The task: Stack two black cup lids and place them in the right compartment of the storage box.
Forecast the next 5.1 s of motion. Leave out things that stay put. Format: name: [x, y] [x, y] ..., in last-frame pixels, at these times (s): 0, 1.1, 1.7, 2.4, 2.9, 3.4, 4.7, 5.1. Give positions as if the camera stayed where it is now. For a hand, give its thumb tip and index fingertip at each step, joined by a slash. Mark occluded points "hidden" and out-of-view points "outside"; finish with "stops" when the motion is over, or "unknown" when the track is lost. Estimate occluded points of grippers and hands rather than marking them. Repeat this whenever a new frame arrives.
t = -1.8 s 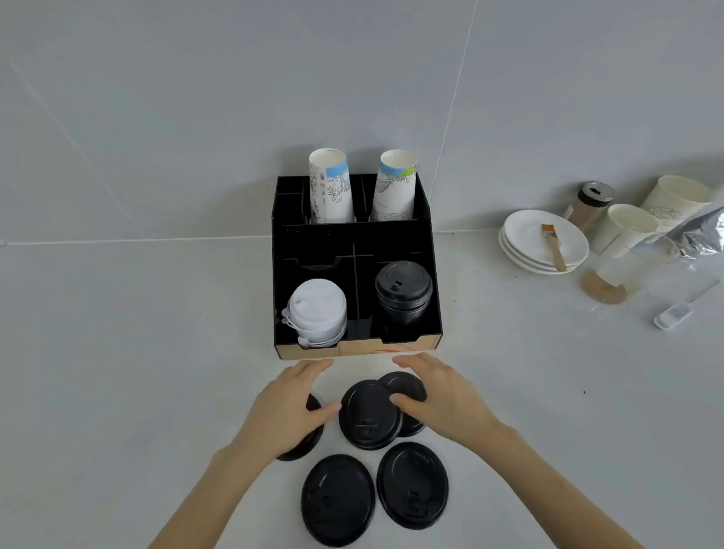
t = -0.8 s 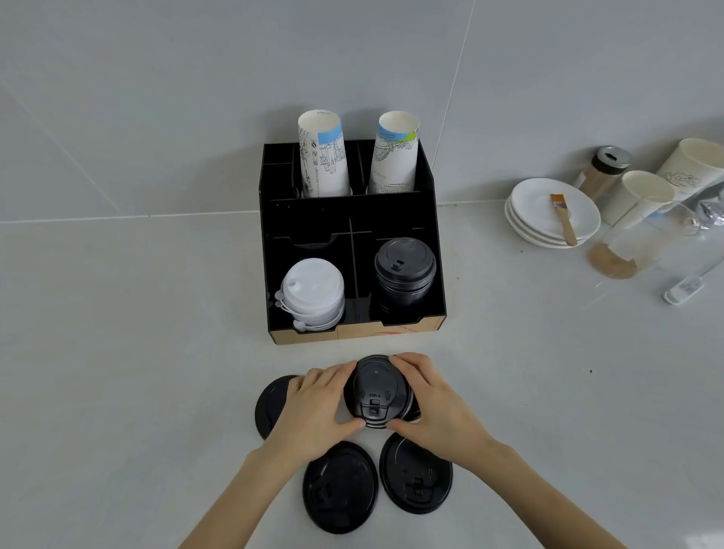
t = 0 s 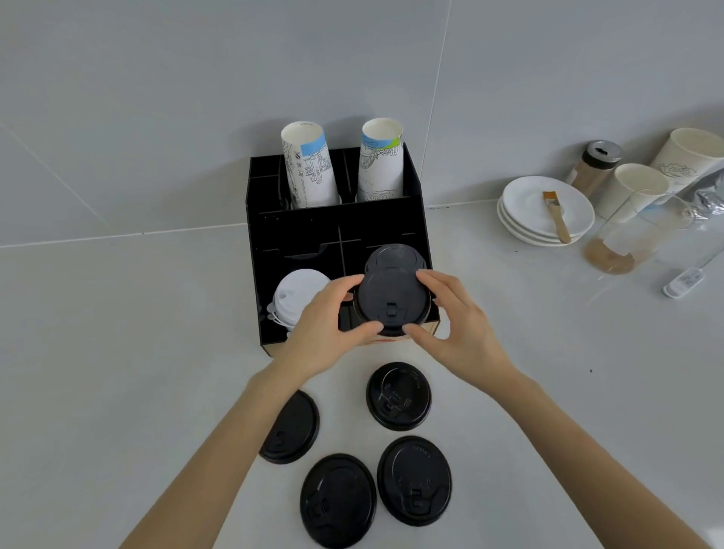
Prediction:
black cup lid: [391, 301] [397, 264] [398, 266] [398, 263] [397, 265] [397, 265] hidden hidden
black cup lid: [398, 396] [398, 396] [398, 396] [398, 396] [398, 396] [398, 394] [398, 270] [397, 256]
left hand: [382, 320]/[368, 270] [388, 282]/[373, 243] [390, 283]/[376, 245] [384, 281]/[369, 243] [376, 354]/[372, 314] [377, 408]/[376, 360] [385, 289]/[369, 249] [387, 271]/[372, 241]
right hand: [405, 323]/[414, 271] [405, 281]/[416, 249] [407, 286]/[417, 253] [416, 282]/[419, 249] [418, 365]/[419, 328] [412, 416]/[418, 368] [417, 287]/[419, 246] [416, 270]/[416, 239]

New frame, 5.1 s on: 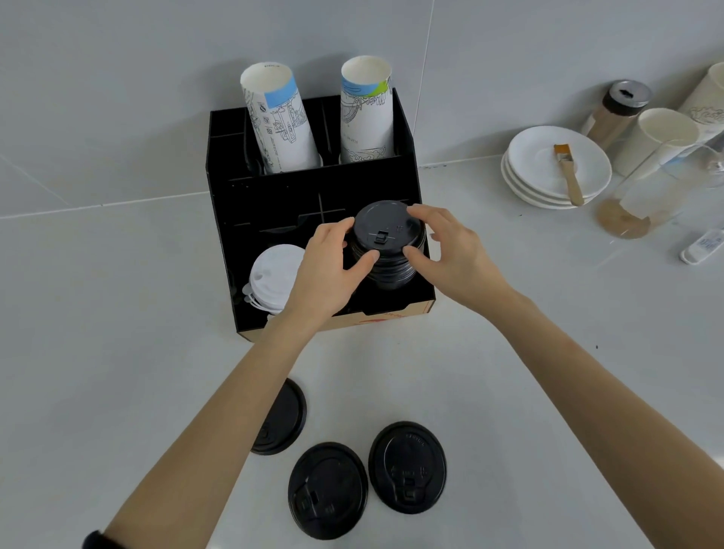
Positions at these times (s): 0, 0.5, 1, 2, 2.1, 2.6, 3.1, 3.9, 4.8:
black cup lid: [407, 466] [407, 466] [407, 466] [407, 466] [407, 466] [407, 466] [407, 444] [391, 328] [383, 226]
left hand: [375, 247]/[357, 212] [376, 252]/[357, 216] [374, 251]/[357, 219] [375, 375]/[364, 327] [381, 408]/[371, 353] [395, 491]/[393, 417] [394, 468]/[391, 401] [379, 356]/[365, 293] [370, 249]/[358, 207]
right hand: [408, 245]/[408, 207] [402, 253]/[407, 217] [399, 253]/[403, 217] [420, 363]/[424, 312] [421, 392]/[425, 337] [422, 506]/[416, 425] [423, 475]/[419, 405] [412, 357]/[410, 296] [399, 245]/[401, 199]

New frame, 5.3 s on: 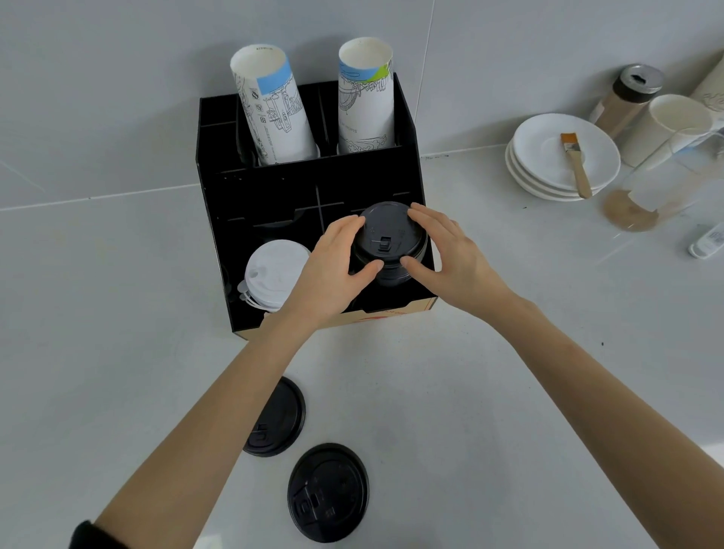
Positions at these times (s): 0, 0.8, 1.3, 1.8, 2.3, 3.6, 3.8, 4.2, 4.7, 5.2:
black cup lid: [275, 418] [275, 418] [275, 418] [275, 418] [262, 419] [350, 302] [361, 267] [381, 231] [388, 227] [389, 229]
left hand: [378, 257]/[364, 211] [359, 269]/[340, 216] [290, 355]/[270, 302] [246, 434]/[223, 384] [244, 462]/[232, 394] [333, 331]/[311, 274] [343, 293]/[323, 239] [363, 255]/[344, 206] [373, 250]/[359, 207] [373, 253]/[359, 208]
right hand: [402, 256]/[407, 207] [393, 265]/[396, 212] [333, 352]/[326, 296] [289, 431]/[276, 374] [285, 433]/[269, 380] [375, 324]/[371, 267] [388, 290]/[386, 233] [401, 255]/[403, 203] [406, 249]/[408, 207] [408, 254]/[412, 211]

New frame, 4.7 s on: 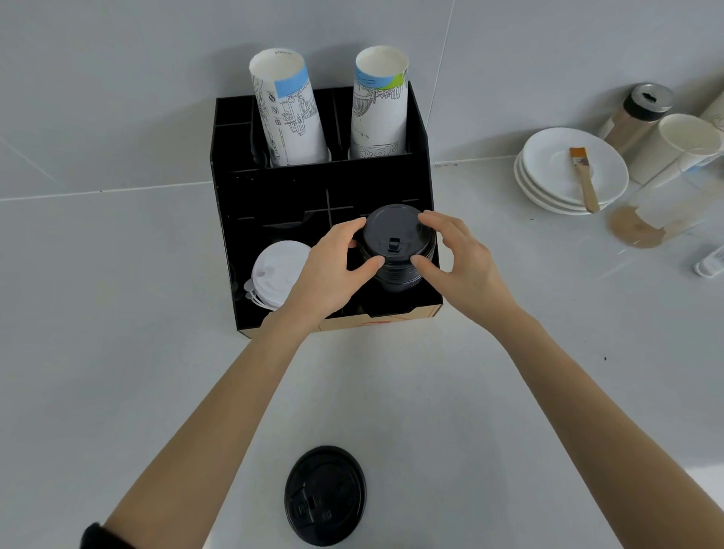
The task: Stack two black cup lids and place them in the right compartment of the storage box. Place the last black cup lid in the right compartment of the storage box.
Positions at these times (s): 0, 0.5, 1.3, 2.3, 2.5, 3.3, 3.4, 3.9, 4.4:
black cup lid: [397, 233] [398, 235] [396, 234] [392, 248] stops
black cup lid: [325, 495] [325, 495] [325, 495] [325, 495] [325, 495] [330, 467] [332, 460] [352, 430] [358, 395]
left hand: [381, 255]/[369, 212] [381, 258]/[369, 212] [378, 261]/[362, 214] [294, 464]/[280, 406] [295, 531]/[288, 436] [315, 534]/[306, 425] [324, 523]/[311, 416] [344, 463]/[324, 398] [349, 426]/[324, 364]
right hand: [414, 255]/[418, 214] [416, 260]/[421, 219] [415, 264]/[423, 217] [353, 471]/[345, 408] [349, 502]/[340, 432] [360, 474]/[349, 423] [359, 470]/[350, 420] [367, 460]/[365, 403] [376, 424]/[371, 367]

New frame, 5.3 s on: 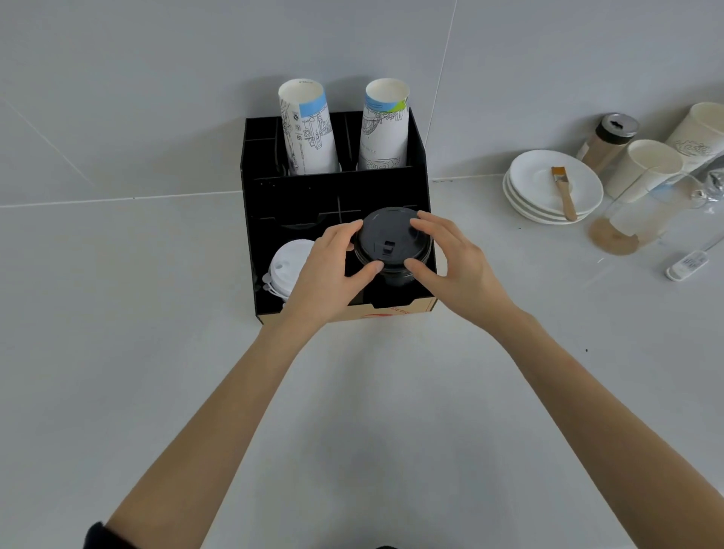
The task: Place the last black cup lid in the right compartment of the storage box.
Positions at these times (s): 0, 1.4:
left hand: [378, 259]/[362, 216] [387, 246]/[368, 211]

